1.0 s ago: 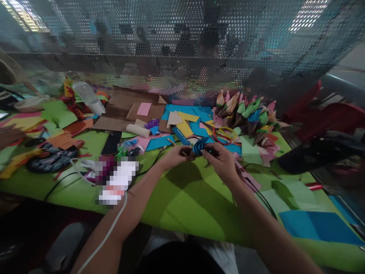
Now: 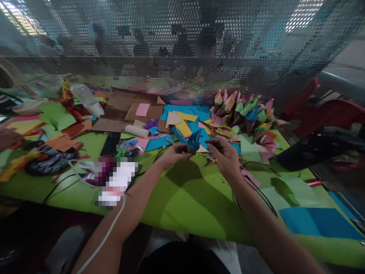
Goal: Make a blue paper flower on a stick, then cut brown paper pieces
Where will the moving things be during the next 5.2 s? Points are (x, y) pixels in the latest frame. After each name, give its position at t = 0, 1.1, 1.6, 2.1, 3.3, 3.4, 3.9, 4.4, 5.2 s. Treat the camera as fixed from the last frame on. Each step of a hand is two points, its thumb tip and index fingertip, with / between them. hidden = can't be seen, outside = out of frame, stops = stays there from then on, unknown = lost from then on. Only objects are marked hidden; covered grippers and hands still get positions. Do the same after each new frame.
blue paper flower: (194, 142) (187, 134) (190, 136) (190, 146) (194, 151) (193, 152) (192, 152) (192, 150) (189, 149)
left hand: (194, 157)/(194, 153) (192, 149)/(187, 146) (192, 151)/(189, 146) (192, 153)/(189, 143) (190, 155)/(195, 150) (190, 154)/(194, 151) (187, 153)/(193, 146) unknown
right hand: (207, 145)/(205, 144) (196, 155)/(193, 154) (197, 154)/(194, 153) (202, 150)/(199, 148) (202, 155)/(195, 149) (200, 156)/(194, 150) (201, 155)/(193, 152) (202, 157)/(193, 147) (240, 153)/(241, 156)

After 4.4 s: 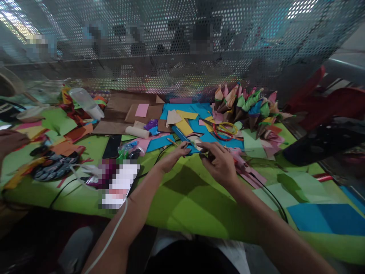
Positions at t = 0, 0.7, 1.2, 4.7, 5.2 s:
blue paper flower: (193, 149) (190, 149) (194, 148) (200, 153) (200, 149)
pink hot glue gun: (240, 162) (240, 162) (228, 161) (191, 163) (201, 158)
right hand: (203, 156)/(194, 146) (243, 150)/(244, 153) (237, 155)/(243, 160) (216, 163)/(220, 163) (225, 160)/(230, 163)

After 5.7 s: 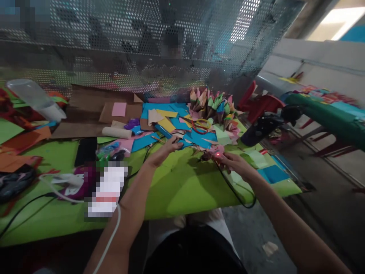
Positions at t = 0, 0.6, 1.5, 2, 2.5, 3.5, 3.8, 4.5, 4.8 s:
blue paper flower: (184, 143) (189, 149) (193, 154) stops
left hand: (181, 144)/(182, 136) (189, 151)/(188, 147) (192, 156)/(190, 152) (193, 157)/(191, 153) (195, 158)/(192, 154) (194, 156)/(189, 154) (192, 155)/(191, 153) (194, 158)/(194, 154) (193, 157)/(196, 150)
right hand: (216, 156)/(220, 163) (193, 147)/(193, 149) (193, 148)/(193, 150) (196, 148)/(195, 151) (196, 148)/(196, 151) (200, 149)/(196, 150) (192, 145)/(193, 148) (193, 148)/(196, 151) (195, 144)/(192, 147)

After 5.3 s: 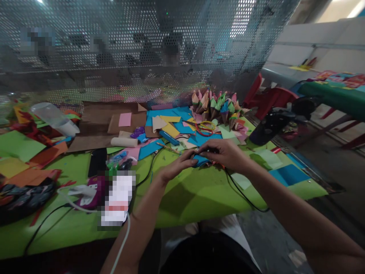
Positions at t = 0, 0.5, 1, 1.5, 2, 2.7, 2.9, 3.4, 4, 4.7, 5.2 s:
blue paper flower: (200, 159) (194, 153) (190, 148) (190, 146) (191, 146) (190, 146) (189, 146) (189, 143) stops
left hand: (198, 161)/(202, 152) (187, 147)/(199, 154) (185, 142)/(197, 159) (184, 141)/(192, 161) (183, 141)/(195, 160) (183, 140)/(197, 160) (182, 140)/(195, 158) (182, 140)/(192, 162) (189, 144)/(195, 165) (189, 144)/(194, 163) (191, 144)/(198, 153)
right hand: (200, 153)/(197, 154) (200, 151)/(194, 150) (193, 151)/(193, 143) (195, 146)/(195, 148) (194, 146)/(194, 148) (194, 148)/(196, 150) (196, 146)/(195, 144) (194, 152)/(191, 154) (196, 149)/(195, 151) stops

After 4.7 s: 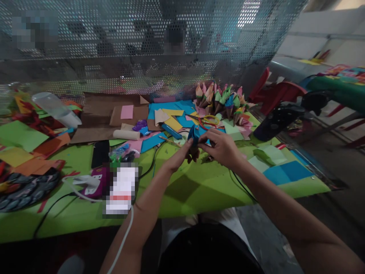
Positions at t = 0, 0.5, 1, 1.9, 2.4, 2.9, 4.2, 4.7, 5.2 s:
pink hot glue gun: (212, 156) (212, 156) (212, 156) (212, 156) (212, 156) (212, 156) (224, 151) (229, 147) (231, 143)
left hand: (193, 137)/(197, 157) (195, 138)/(201, 147) (198, 141)/(202, 147) (198, 140)/(204, 150) (197, 140)/(199, 154) (195, 138)/(194, 150) (196, 138)/(193, 148) unknown
right hand: (199, 143)/(198, 145) (201, 142)/(201, 144) (200, 144)/(201, 143) (202, 145)/(203, 145) (201, 145)/(204, 146) (201, 152)/(197, 154) (231, 156)/(233, 153) (234, 155)/(235, 149) (234, 150)/(229, 154)

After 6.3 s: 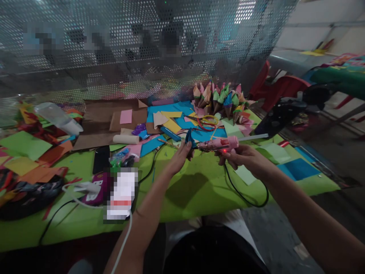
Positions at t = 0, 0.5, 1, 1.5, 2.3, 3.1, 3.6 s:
pink hot glue gun: (221, 144) (221, 144) (220, 143) (221, 140) (222, 140) (224, 140) (227, 151)
right hand: (221, 155)/(218, 157) (220, 155)/(218, 157) (217, 153)/(219, 155) (218, 151)/(225, 156) (218, 151)/(224, 155) (221, 148)/(226, 155) (227, 155)/(228, 165)

